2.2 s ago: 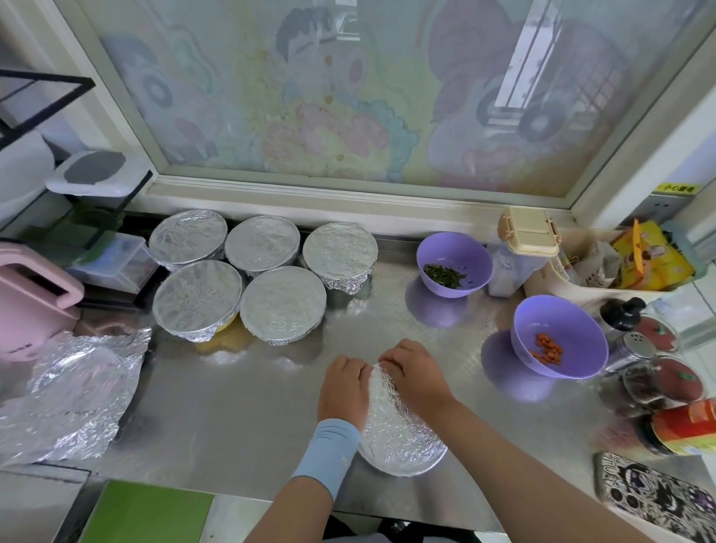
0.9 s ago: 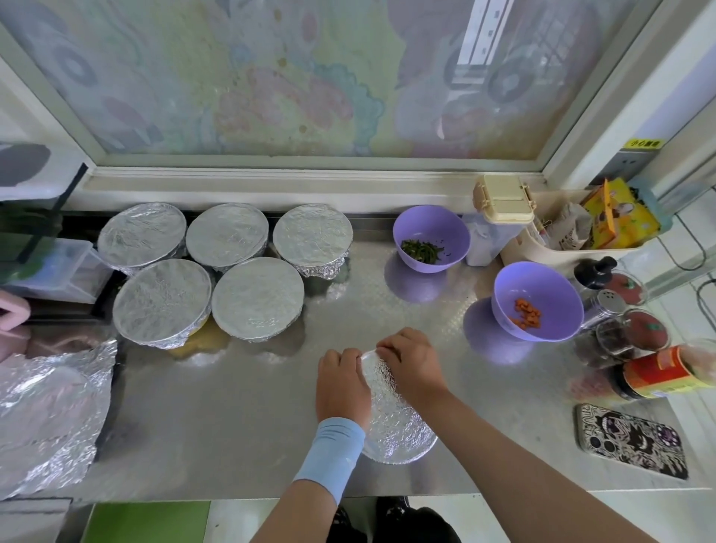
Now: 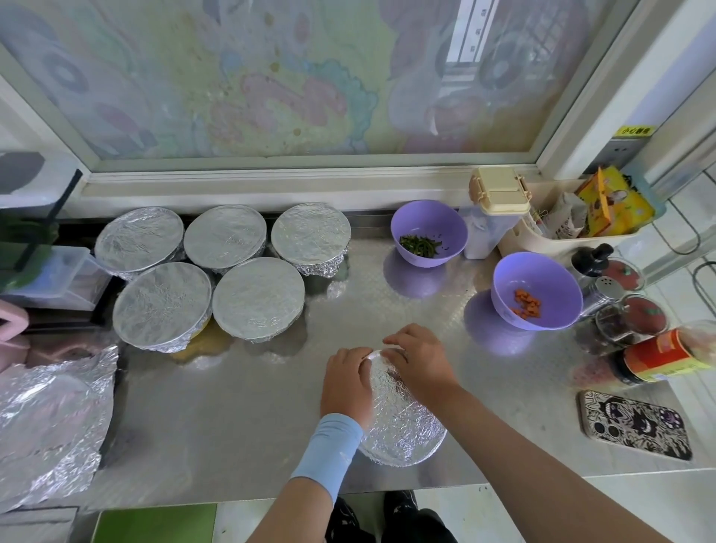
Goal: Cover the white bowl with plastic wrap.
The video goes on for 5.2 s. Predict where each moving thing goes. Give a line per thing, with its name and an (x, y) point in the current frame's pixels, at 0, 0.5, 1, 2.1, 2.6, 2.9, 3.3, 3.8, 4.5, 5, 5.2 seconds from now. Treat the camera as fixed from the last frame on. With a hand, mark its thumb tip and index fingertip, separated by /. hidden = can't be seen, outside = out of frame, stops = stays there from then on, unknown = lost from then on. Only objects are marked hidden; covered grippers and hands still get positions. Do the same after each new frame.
left hand: (362, 360)/(369, 352) (371, 349)/(376, 350) (368, 347)/(373, 351) (362, 359)/(370, 364) (360, 363)/(367, 364) (380, 356)/(385, 355) (382, 352)/(384, 357) (367, 366)/(383, 348) (382, 349)/(384, 356) (384, 353)/(387, 356) (378, 356)/(388, 353)
right hand: (385, 352)/(386, 346) (394, 349)/(390, 350) (391, 350)/(385, 351) (392, 355)/(389, 359) (402, 359)/(398, 358) (400, 358)/(396, 360) (400, 361)/(394, 359) (400, 353)/(396, 353) stops

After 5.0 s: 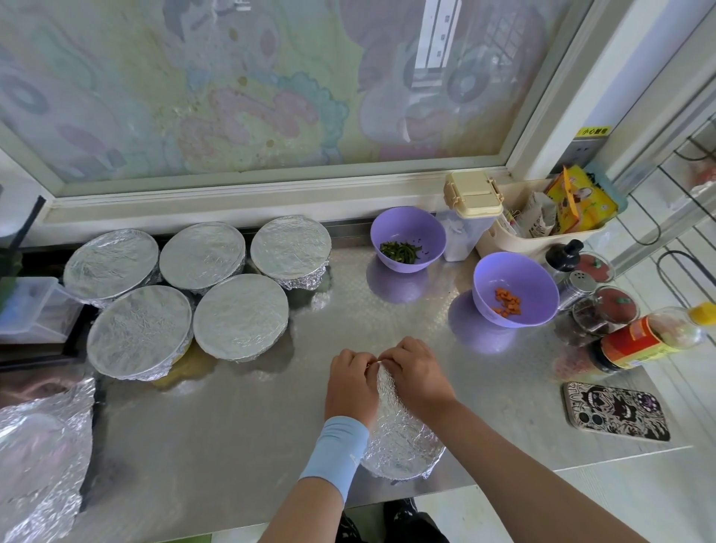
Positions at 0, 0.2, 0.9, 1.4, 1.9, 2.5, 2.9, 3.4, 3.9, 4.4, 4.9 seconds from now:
foil-covered white bowl: (397, 425) (397, 425) (390, 408) (386, 404) (384, 407) (385, 395) (384, 394) (382, 373) (383, 369) (383, 361) (385, 357)
left hand: (372, 363)/(375, 365) (367, 366)/(376, 362) (381, 367)/(369, 339) (385, 399)/(370, 368) (369, 403)/(347, 361) (375, 393)/(362, 355) (383, 419)/(344, 382) (348, 372)/(327, 347) (338, 364)/(329, 344) (328, 349)/(324, 333) (338, 339)/(344, 324)
right hand: (387, 361)/(382, 361) (388, 363)/(382, 362) (392, 361)/(380, 336) (397, 391)/(392, 354) (392, 401)/(398, 357) (390, 400)/(398, 359) (393, 401)/(402, 356) (398, 370)/(397, 332) (398, 362)/(404, 321) (399, 353)/(404, 323) (387, 344)/(389, 310)

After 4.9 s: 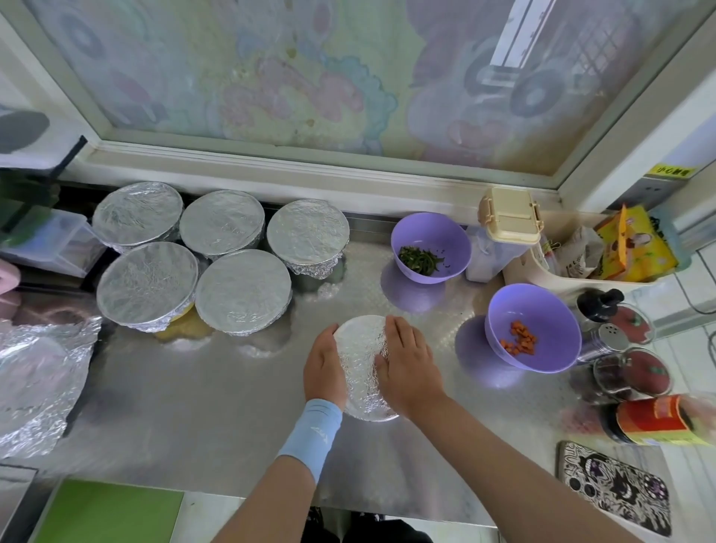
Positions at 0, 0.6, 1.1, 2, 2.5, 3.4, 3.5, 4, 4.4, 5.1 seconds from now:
foil-covered white bowl: (373, 367) (369, 364) (367, 363) (363, 356) (360, 353) (355, 342) (354, 339) (353, 332) (350, 329) (347, 325)
left hand: (329, 337)/(339, 323) (328, 333)/(338, 320) (331, 345)/(328, 327) (323, 348)/(312, 333) (310, 348)/(299, 331) (318, 341)/(305, 327) (310, 330)/(303, 313) (313, 336)/(312, 322) (294, 339)/(286, 324) (294, 343)/(281, 333)
right hand: (378, 354)/(390, 319) (353, 369)/(367, 318) (357, 369)/(380, 319) (371, 357)/(386, 318) (372, 360)/(386, 315) (368, 343)/(382, 301) (367, 346)/(385, 305) (364, 337)/(384, 297) (369, 335)/(390, 297) (377, 322)/(390, 290)

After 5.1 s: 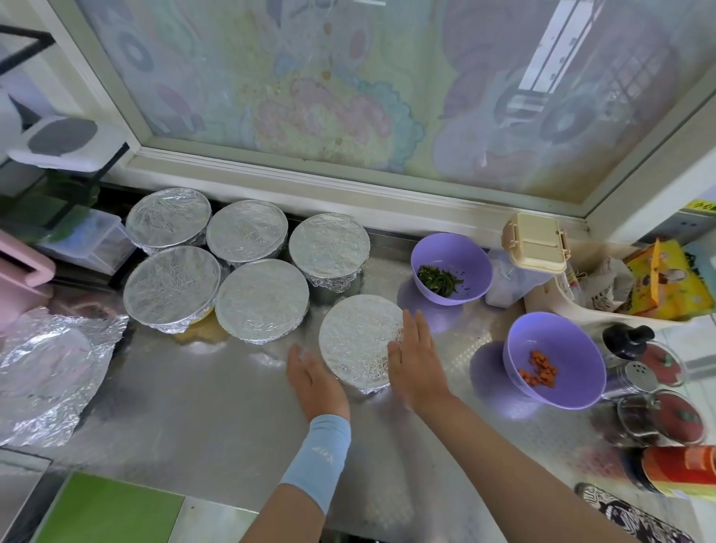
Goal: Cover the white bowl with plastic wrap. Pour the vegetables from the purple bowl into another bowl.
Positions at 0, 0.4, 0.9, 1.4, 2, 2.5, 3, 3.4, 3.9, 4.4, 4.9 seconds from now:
purple bowl of chopped greens: (451, 269) (451, 269) (451, 269) (451, 269) (451, 269) (451, 269) (444, 269) (430, 258) (328, 320) (272, 421) (291, 422)
left hand: (308, 356)/(296, 345) (369, 400)/(341, 306) (372, 391)/(336, 304) (329, 317)/(322, 301) (334, 315)/(331, 301) (387, 265)/(384, 248) (425, 250)/(411, 231) (412, 234)/(410, 239) (283, 289)/(273, 287) (226, 394)/(211, 417) (272, 356)/(276, 354)
right hand: (393, 341)/(408, 309) (365, 396)/(397, 305) (365, 390)/(397, 303) (417, 344)/(408, 351) (394, 328)/(394, 331) (456, 296)/(456, 297) (459, 288)/(479, 287) (457, 270)/(473, 262) (359, 321)/(367, 317) (277, 420)/(291, 434) (351, 383)/(351, 394)

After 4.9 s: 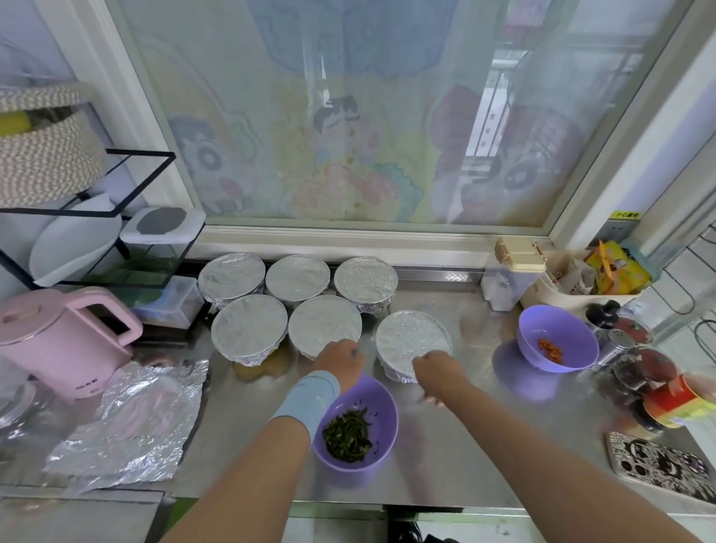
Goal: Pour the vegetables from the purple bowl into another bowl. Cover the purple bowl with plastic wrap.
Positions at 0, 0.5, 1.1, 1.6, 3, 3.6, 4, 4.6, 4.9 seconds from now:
foil-covered white bowl: (413, 345) (415, 342) (434, 292) (430, 283) stops
purple bowl of chopped greens: (355, 423) (355, 423) (355, 423) (355, 423) (398, 385) stops
crinkled aluminum foil sheet: (140, 421) (140, 421) (140, 421) (140, 421) (140, 421) (140, 421) (174, 421) (184, 377) (241, 356)
left hand: (358, 354)/(355, 356) (398, 334)/(392, 337) (422, 289)/(419, 294) (414, 287)/(419, 284) (375, 359)/(362, 361) (204, 368)/(205, 377) (115, 441)/(108, 428) (56, 391)/(55, 366) (152, 348)/(149, 343)
right hand: (420, 365)/(420, 376) (444, 345)/(443, 347) (464, 296)/(470, 293) (456, 294)/(455, 291) (423, 365)/(415, 348) (236, 378)/(224, 379) (165, 423)/(180, 412) (175, 358)/(168, 358) (247, 319)/(240, 327)

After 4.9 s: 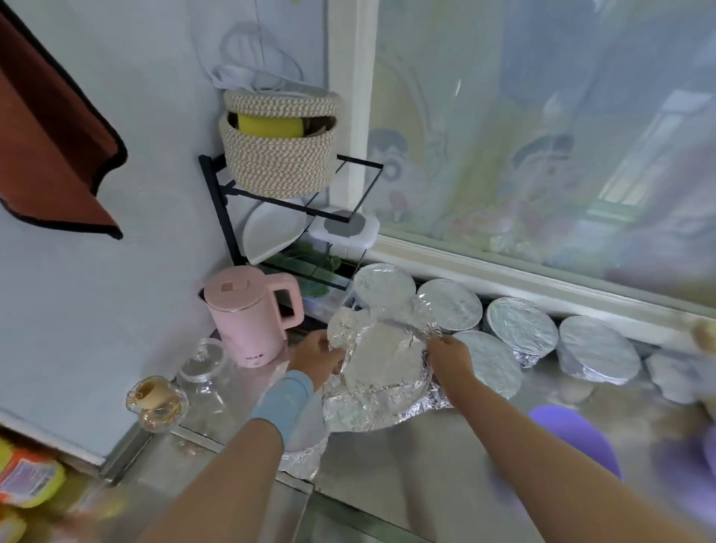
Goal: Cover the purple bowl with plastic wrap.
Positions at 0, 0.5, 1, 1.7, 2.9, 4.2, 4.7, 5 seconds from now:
crinkled aluminum foil sheet: (380, 367) (522, 411) (528, 452) (526, 467) (546, 477) (529, 473) (530, 477) (532, 480)
left hand: (344, 350)/(336, 342) (515, 390)/(501, 390) (547, 423)/(552, 406) (544, 450)/(540, 427) (562, 431)/(551, 431) (581, 441)/(566, 404) (578, 449)/(555, 410) (575, 443)/(553, 414)
right hand: (433, 345)/(425, 351) (611, 404)/(605, 411) (623, 432)/(620, 441) (629, 463)/(633, 442) (638, 448)/(645, 463) (611, 430)/(602, 423) (597, 435)/(583, 421) (593, 433)/(576, 422)

